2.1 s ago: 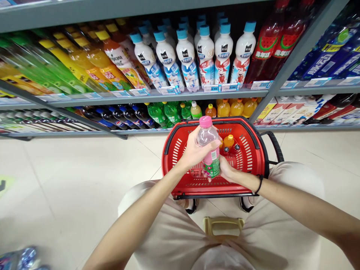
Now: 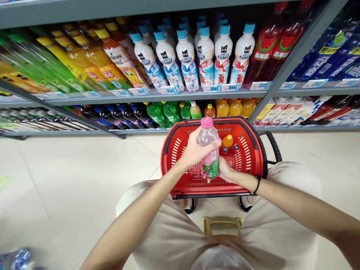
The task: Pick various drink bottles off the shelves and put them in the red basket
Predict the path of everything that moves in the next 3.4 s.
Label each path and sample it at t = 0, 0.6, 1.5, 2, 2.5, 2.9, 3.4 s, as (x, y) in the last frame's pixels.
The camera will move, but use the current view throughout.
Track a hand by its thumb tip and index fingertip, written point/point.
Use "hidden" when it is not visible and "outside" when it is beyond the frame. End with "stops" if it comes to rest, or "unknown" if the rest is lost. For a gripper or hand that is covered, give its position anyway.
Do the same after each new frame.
pink bottle with pink and green label: (209, 149) (209, 149) (210, 149) (210, 150) (210, 150) (195, 138) (192, 135)
left hand: (223, 144)/(216, 133) (224, 144)/(215, 133) (225, 146)/(216, 134) (226, 146)/(216, 135) (224, 144)/(215, 136) (191, 114)/(193, 119) (172, 108)/(179, 111)

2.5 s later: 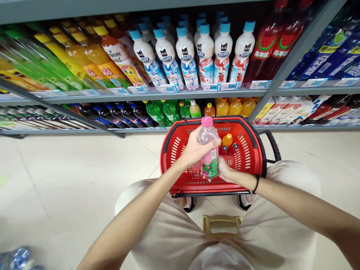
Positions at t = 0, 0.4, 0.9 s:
pink bottle with pink and green label: (209, 149) (194, 137) (192, 134)
left hand: (223, 142)/(215, 134) (190, 112)/(193, 118) (172, 106)/(179, 109)

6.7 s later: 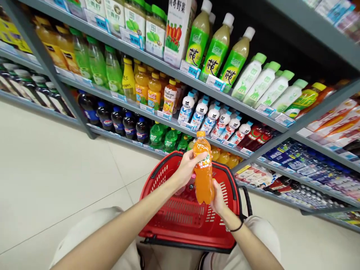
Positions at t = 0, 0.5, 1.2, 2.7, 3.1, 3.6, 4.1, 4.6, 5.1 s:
orange soda bottle: (203, 168) (197, 180) (195, 182) (196, 183) (195, 183) (195, 183) (196, 184) (197, 185) (198, 187)
left hand: (209, 153)/(207, 153) (210, 180)/(206, 166) (209, 183)/(203, 169) (209, 181)/(202, 170) (209, 180)/(202, 169) (209, 181)/(203, 170) (210, 185)/(203, 172) (210, 186)/(204, 174) (211, 189)/(206, 176)
right hand: (212, 181)/(199, 177) (187, 208)/(191, 198) (187, 214)/(191, 207) (186, 216)/(191, 212) (186, 216)/(189, 211) (186, 217)/(189, 209) (186, 219)/(191, 212) (186, 219)/(193, 214) (186, 221)/(190, 213)

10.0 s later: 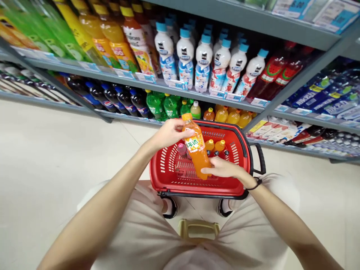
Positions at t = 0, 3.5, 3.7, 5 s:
orange soda bottle: (196, 147) (218, 165) stops
left hand: (198, 133)/(195, 133) (169, 147)/(168, 143) (172, 147)/(171, 143) (176, 139)/(178, 143)

